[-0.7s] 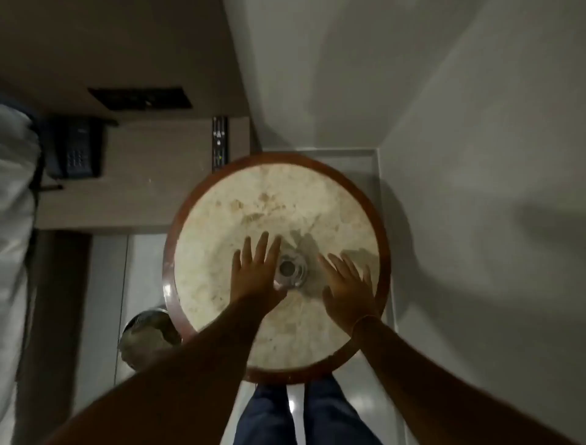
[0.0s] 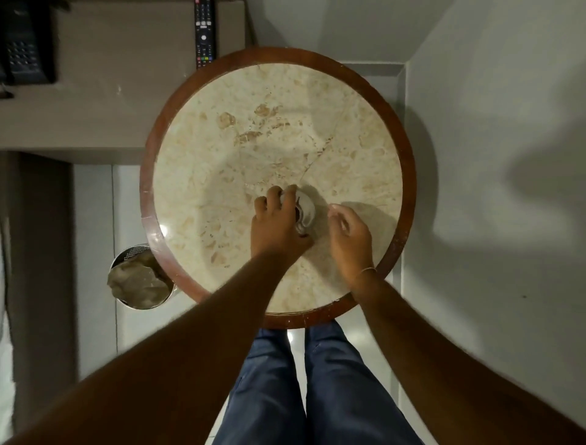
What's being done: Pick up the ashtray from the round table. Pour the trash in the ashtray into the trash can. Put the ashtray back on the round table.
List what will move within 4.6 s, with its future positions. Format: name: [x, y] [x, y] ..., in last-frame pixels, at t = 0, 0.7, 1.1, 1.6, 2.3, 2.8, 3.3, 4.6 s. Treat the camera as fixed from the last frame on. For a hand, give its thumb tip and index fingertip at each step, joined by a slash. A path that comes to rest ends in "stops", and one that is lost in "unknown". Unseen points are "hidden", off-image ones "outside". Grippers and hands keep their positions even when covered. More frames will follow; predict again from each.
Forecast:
steel ashtray bowl: [299, 213] [212, 295] [94, 294] [69, 324] [30, 331] [108, 311] [181, 281] [293, 197]
steel ashtray lid with a center hole: [296, 211] [158, 326] [87, 420] [139, 417] [139, 409] [88, 383] [168, 282] [289, 195]
left hand: [310, 240]/[290, 187] [189, 329]/[138, 299] [105, 401]/[71, 409] [142, 404]/[124, 414] [139, 395]/[125, 408] [93, 376]/[72, 373] [204, 296]/[148, 250] [309, 215]/[283, 164]
right hand: [331, 216]/[326, 207] [188, 273]/[187, 292] [74, 302]/[89, 278] [61, 339]/[53, 303] [34, 342]/[2, 312] [88, 292]/[103, 300] [175, 256]/[168, 267] [359, 214]/[341, 213]

